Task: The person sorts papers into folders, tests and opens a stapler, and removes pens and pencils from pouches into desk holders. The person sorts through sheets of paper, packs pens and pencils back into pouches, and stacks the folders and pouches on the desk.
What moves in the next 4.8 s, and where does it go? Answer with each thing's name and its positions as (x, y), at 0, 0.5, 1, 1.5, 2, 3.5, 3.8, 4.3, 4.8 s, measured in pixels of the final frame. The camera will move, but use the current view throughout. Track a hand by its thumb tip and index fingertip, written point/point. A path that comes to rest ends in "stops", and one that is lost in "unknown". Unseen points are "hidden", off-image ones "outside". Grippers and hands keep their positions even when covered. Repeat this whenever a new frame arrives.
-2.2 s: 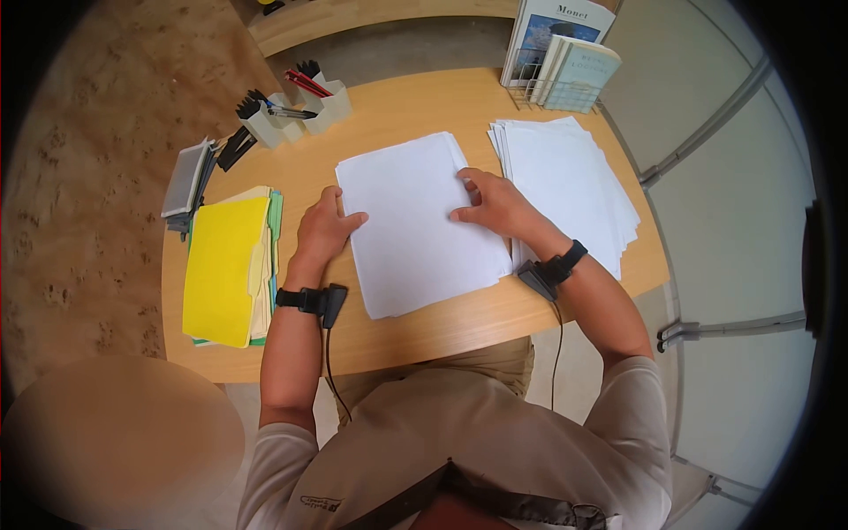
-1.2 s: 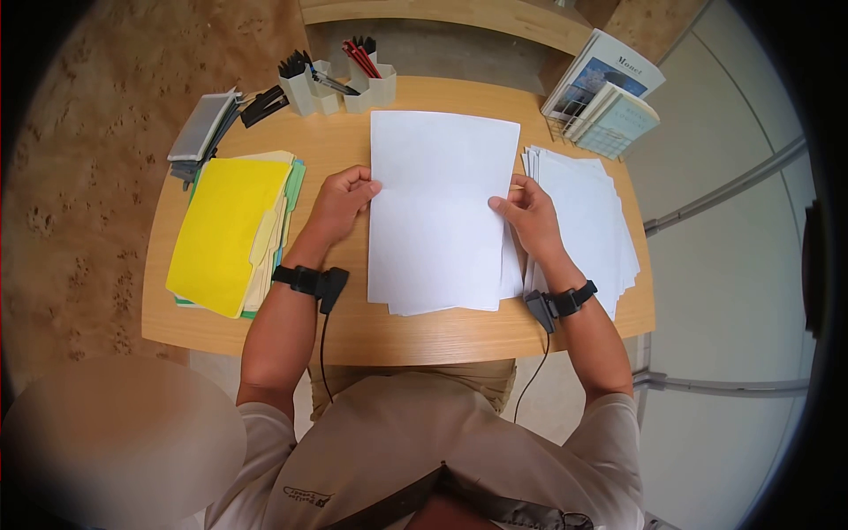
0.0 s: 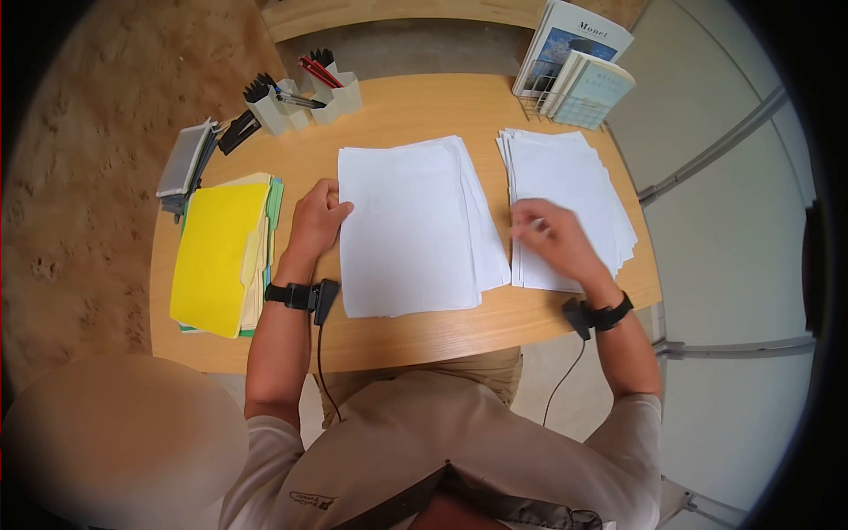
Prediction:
white paper sheet: (405, 229) (377, 212) (380, 230) (375, 197) (415, 199) (557, 215) (569, 207) (569, 207) hidden
white paper sheet: hidden hidden hidden (369, 290) (369, 290) (375, 208) (377, 201) (481, 204) (566, 204)
left hand: (349, 205)/(339, 194) (321, 184)/(323, 190) (328, 189)/(327, 191) (274, 167)/(297, 172) (364, 203)/(361, 178) (327, 184)/(332, 187) (325, 178)/(334, 184) (344, 188)/(346, 191) (354, 208)/(345, 188)

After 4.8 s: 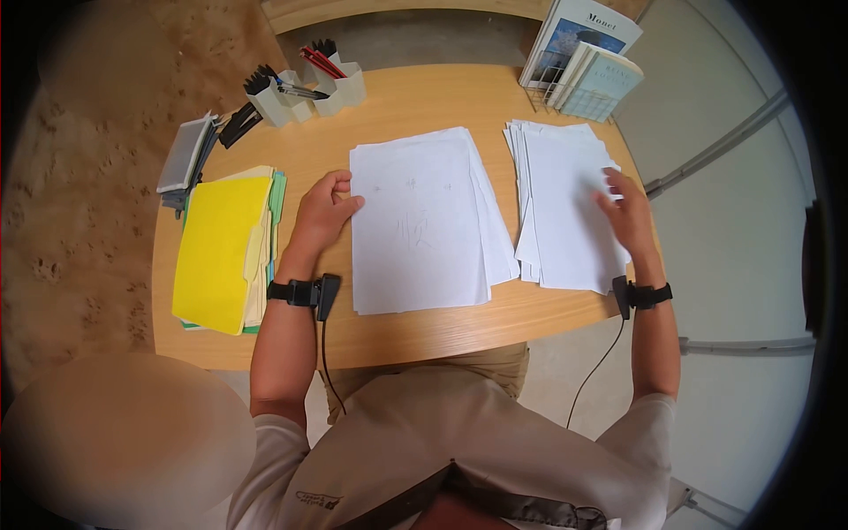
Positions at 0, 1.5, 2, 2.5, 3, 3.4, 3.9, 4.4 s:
white sheet with faint sketches: (417, 225) (382, 201) (384, 154) (420, 191) (388, 129) (449, 201) (573, 212) (573, 208)
white sheet with small drawing: hidden hidden (441, 280) (405, 306) (414, 247) stops
left hand: (359, 201)/(349, 180) (325, 177)/(324, 180) (324, 165)/(330, 171) (360, 188)/(362, 208) (330, 173)/(335, 164) (380, 205)/(385, 187) (381, 221)/(365, 173) (373, 220)/(361, 178)
right hand: (597, 196)/(605, 170) (458, 252)/(465, 191) (479, 191)/(493, 162) (477, 177)/(491, 147) (496, 155)/(483, 151) (502, 170)/(505, 142) (610, 217)/(619, 190) (490, 253)/(482, 220)

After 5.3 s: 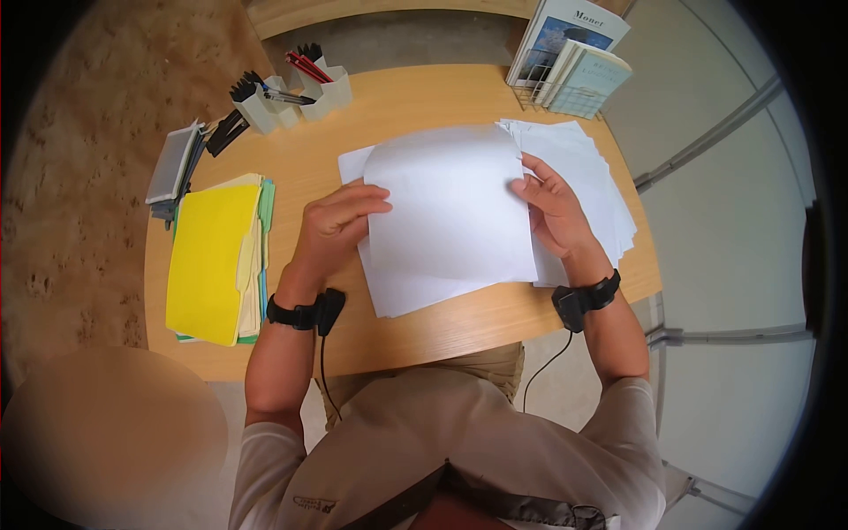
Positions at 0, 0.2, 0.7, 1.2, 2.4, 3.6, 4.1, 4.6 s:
white sheet with small drawing: (447, 205) (504, 182) (563, 204) (563, 204) (563, 204) hidden hidden hidden
white paper sheet: (417, 291) (417, 291) (417, 291) (417, 291) (410, 200) (568, 203) (561, 199) (561, 199)
left hand: (370, 217)/(384, 208) (372, 212)/(371, 185) (367, 221)/(346, 175) (365, 212)/(346, 179) (346, 186)/(349, 184) (369, 222)/(349, 177) (364, 224)/(353, 179) (358, 225)/(349, 181)
right hand: (519, 172)/(507, 158) (560, 174)/(565, 145) (600, 208)/(610, 181) (474, 266)/(463, 233) (471, 249)/(472, 210) (610, 195)/(605, 198) (486, 248)/(487, 207) (469, 227)/(475, 180)

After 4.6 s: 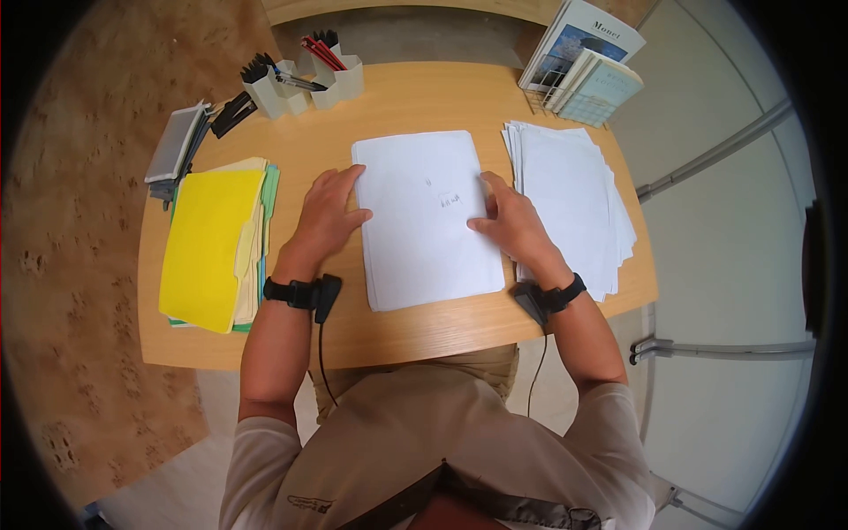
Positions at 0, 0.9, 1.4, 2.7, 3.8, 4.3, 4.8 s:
white sheet with handwriting: (427, 219) (424, 220) (423, 221) (449, 202) (369, 128) (427, 182) (565, 210)
left hand: (364, 215)/(358, 171) (373, 222)/(379, 189) (376, 218)/(381, 194) (364, 215)/(383, 173) (311, 158)/(329, 158) (364, 173)/(373, 180) (372, 195)/(365, 192)
right hand: (475, 225)/(484, 179) (464, 221)/(471, 186) (462, 225)/(463, 188) (492, 182)/(499, 159) (514, 176)/(490, 148) (493, 185)/(490, 184) (609, 211)/(608, 215)

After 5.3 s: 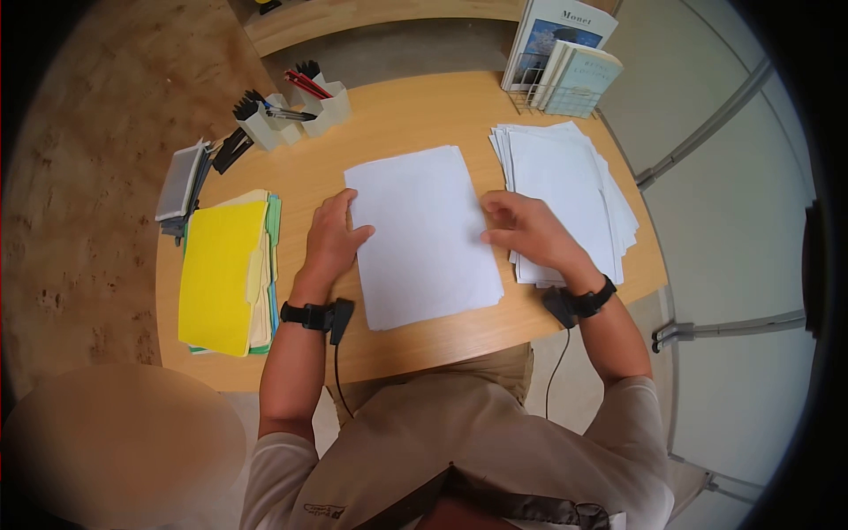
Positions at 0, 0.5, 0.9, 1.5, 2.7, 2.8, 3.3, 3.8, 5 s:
white paper sheet: (423, 236) (423, 236) (419, 234) (414, 231) (518, 188) (553, 195) (553, 208) (553, 208) hidden
white sheet with small mark: hidden hidden hidden hidden (401, 234) (404, 236) (401, 234) (399, 196) (548, 212)
left hand: (366, 230)/(351, 195) (368, 231)/(366, 210) (367, 229)/(365, 211) (367, 229)/(365, 209) (341, 197)/(340, 213) (342, 197)/(340, 213) (337, 197)/(339, 212) (322, 188)/(329, 187) (363, 211)/(369, 213)
right hand: (488, 235)/(486, 208) (460, 237)/(457, 193) (449, 223)/(455, 174) (440, 180)/(450, 144) (562, 157)/(555, 149) (587, 161)/(582, 153) (575, 198)/(580, 180) (543, 181)/(535, 159) (595, 199)/(586, 175)

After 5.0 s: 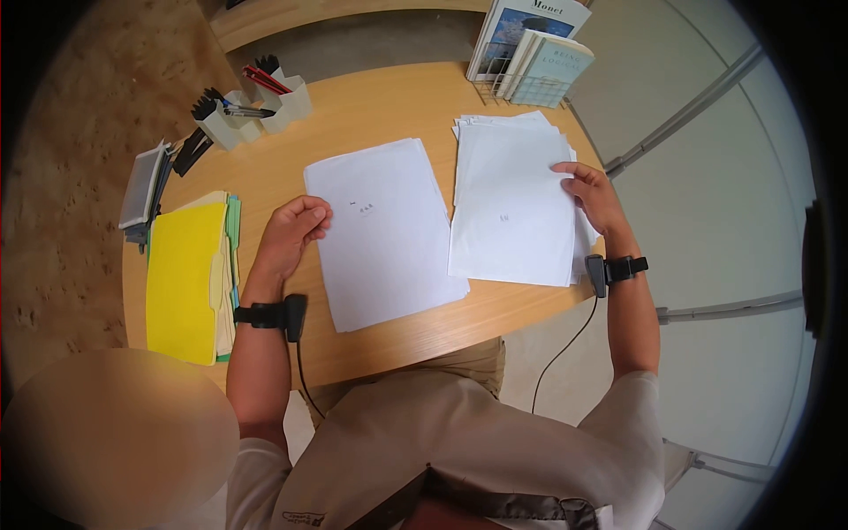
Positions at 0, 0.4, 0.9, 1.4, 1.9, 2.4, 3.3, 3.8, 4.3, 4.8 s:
white sheet with small mark: (514, 203) (509, 197) (540, 163) (539, 198) (530, 189) stops
left hand: (322, 209)/(328, 211) (321, 209)/(328, 211) (321, 209)/(329, 213) (320, 208)/(327, 211) (325, 227)/(312, 188) (327, 235)/(321, 193) (321, 221)/(310, 190) (332, 232)/(329, 201) (329, 224)/(320, 195) (327, 223)/(317, 195)
right hand: (563, 189)/(554, 165) (568, 168)/(560, 159) (590, 164)/(584, 180) (577, 194)/(575, 211) (457, 251)/(454, 206) (436, 258)/(426, 205) (428, 253)/(420, 215) (430, 251)/(422, 217) (430, 251)/(424, 228) (412, 177)/(415, 142)

